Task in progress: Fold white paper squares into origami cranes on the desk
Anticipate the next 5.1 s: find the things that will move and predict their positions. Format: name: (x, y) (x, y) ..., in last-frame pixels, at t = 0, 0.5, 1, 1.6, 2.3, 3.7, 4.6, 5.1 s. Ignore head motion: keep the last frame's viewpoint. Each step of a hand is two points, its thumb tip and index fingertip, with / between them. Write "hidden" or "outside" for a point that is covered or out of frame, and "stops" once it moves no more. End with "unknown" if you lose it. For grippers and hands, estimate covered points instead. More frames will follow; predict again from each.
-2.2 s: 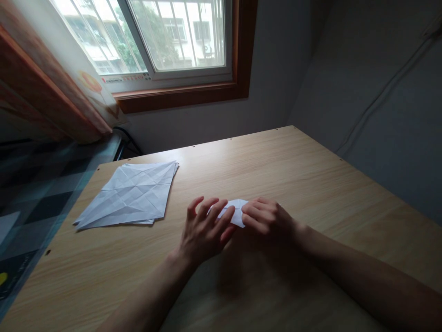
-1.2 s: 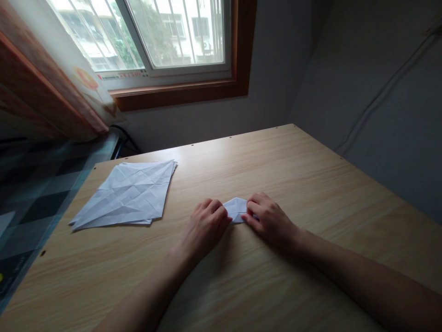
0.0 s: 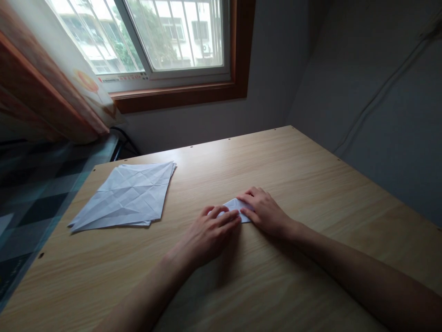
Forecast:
white origami paper crane: (237, 209) (236, 215) (240, 214) (234, 216) (219, 201) (221, 207) (219, 203) (221, 206)
left hand: (231, 230)/(241, 222) (232, 228)/(240, 221) (231, 230)/(240, 222) (228, 222)/(232, 221) (221, 206)/(224, 205) (220, 206)/(207, 198) (219, 205)/(206, 199) (220, 205)/(211, 217)
right hand: (243, 209)/(237, 201) (243, 213)/(237, 214) (249, 218)/(244, 215) (241, 215)/(234, 212) (220, 206)/(228, 203) (221, 205)/(230, 195) (221, 203)/(227, 203) (223, 200)/(229, 201)

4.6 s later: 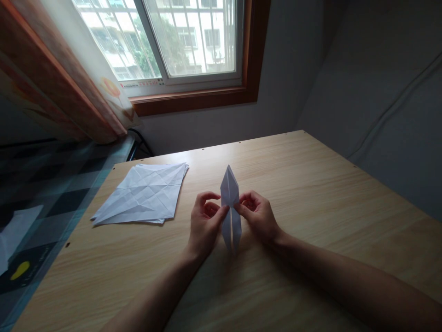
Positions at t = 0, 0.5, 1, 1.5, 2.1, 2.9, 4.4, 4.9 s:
white origami paper crane: (231, 205) (233, 207) (231, 203) (224, 201) (221, 198) (231, 214) (238, 210) (237, 214)
left hand: (231, 206)/(218, 200) (231, 207)/(222, 218) (232, 208)/(231, 213) (225, 204)/(229, 207) (232, 209)/(228, 206) (236, 210)/(234, 208) (230, 209)/(229, 198) (232, 213)/(234, 216)
right hand: (233, 204)/(239, 205) (235, 202)/(240, 203) (239, 208)/(237, 207) (231, 219)/(226, 210) (235, 215)/(228, 204) (233, 204)/(235, 208) (241, 204)/(236, 202) (238, 209)/(237, 207)

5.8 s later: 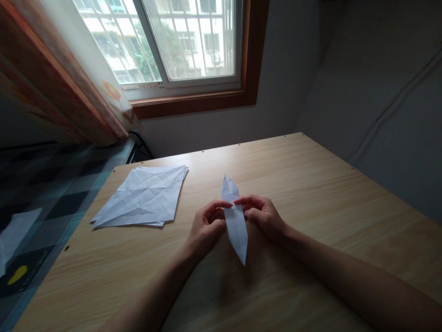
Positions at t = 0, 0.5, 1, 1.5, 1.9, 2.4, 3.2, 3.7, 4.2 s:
white origami paper crane: (234, 217) (235, 217) (234, 213) (235, 213) (233, 207) (234, 210) (236, 215) (234, 214) (235, 207)
left hand: (228, 225)/(231, 208) (232, 216)/(230, 210) (232, 212)/(224, 213) (235, 215)/(223, 204) (234, 213)/(230, 215) (232, 215)/(226, 221) (232, 214)/(223, 218) (228, 211)/(231, 208) (238, 221)/(236, 219)
right hand: (247, 215)/(236, 206) (241, 215)/(236, 207) (237, 216)/(243, 202) (237, 211)/(243, 197) (238, 213)/(244, 200) (238, 212)/(237, 213) (238, 212)/(245, 207) (234, 213)/(237, 217) (235, 219)/(243, 221)

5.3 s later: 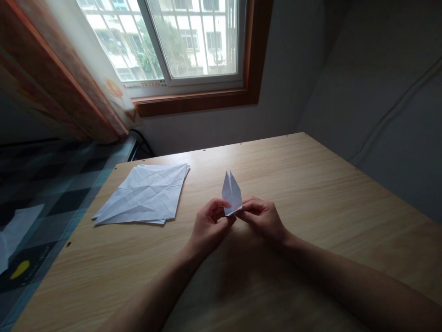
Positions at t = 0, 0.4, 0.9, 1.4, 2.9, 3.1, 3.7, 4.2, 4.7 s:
white origami paper crane: (232, 196) (232, 197) (232, 198) (234, 198) (231, 195) (233, 195) (236, 197) (233, 201) (231, 207)
left hand: (235, 219)/(230, 210) (236, 213)/(226, 215) (236, 214)/(224, 215) (235, 215)/(233, 203) (235, 213)/(231, 213) (231, 210)/(230, 208) (234, 215)/(223, 202) (234, 211)/(224, 208) (230, 213)/(226, 210)
right hand: (236, 213)/(236, 213) (236, 215)/(244, 209) (236, 213)/(239, 199) (235, 218)/(236, 207) (236, 220)/(240, 209) (236, 216)/(239, 208) (239, 209)/(242, 200) (245, 207)/(243, 202) (242, 212)/(241, 208)

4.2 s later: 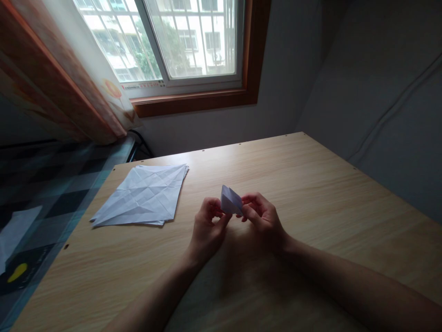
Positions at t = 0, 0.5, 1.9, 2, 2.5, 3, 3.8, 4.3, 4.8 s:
white origami paper crane: (231, 201) (229, 208) (234, 221) (234, 221) (232, 218) (231, 219) (231, 217) (235, 214) (234, 219)
left hand: (232, 211)/(223, 209) (229, 213)/(225, 210) (235, 214)/(235, 208) (235, 213)/(235, 208) (239, 218)/(235, 207) (237, 216)/(232, 217) (237, 217)/(232, 220) (245, 233)/(234, 228) (238, 233)/(236, 235)
right hand: (243, 208)/(241, 202) (240, 212)/(239, 208) (246, 213)/(248, 213) (244, 214)/(248, 215) (244, 215)/(242, 213) (244, 217)/(242, 217) (238, 214)/(239, 217) (242, 219)/(245, 224) (237, 236)/(242, 230)

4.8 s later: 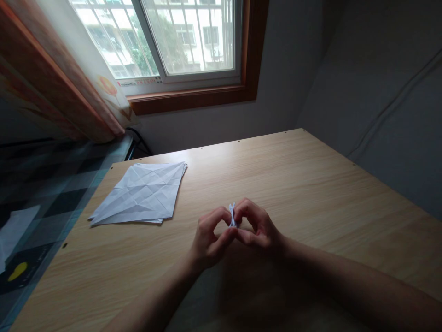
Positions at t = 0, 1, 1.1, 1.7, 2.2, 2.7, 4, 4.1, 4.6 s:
white origami paper crane: (233, 216) (235, 189) (236, 189) (236, 187) (280, 158) hidden (285, 156) stops
creased white paper square: (144, 192) (144, 192) (144, 192) (144, 192) (144, 192) (144, 192) (144, 192) (142, 192) (141, 183)
left hand: (236, 230)/(234, 233) (209, 193)/(208, 202) (208, 193)/(207, 201) (206, 191)/(205, 199) (205, 191)/(206, 200) (206, 192)/(205, 200) (184, 196)/(165, 187) (181, 197)/(165, 189) (169, 196)/(170, 203)
right hand: (236, 233)/(241, 227) (265, 180)/(266, 186) (266, 179)/(268, 185) (267, 179)/(268, 183) (300, 164)/(301, 167) unknown

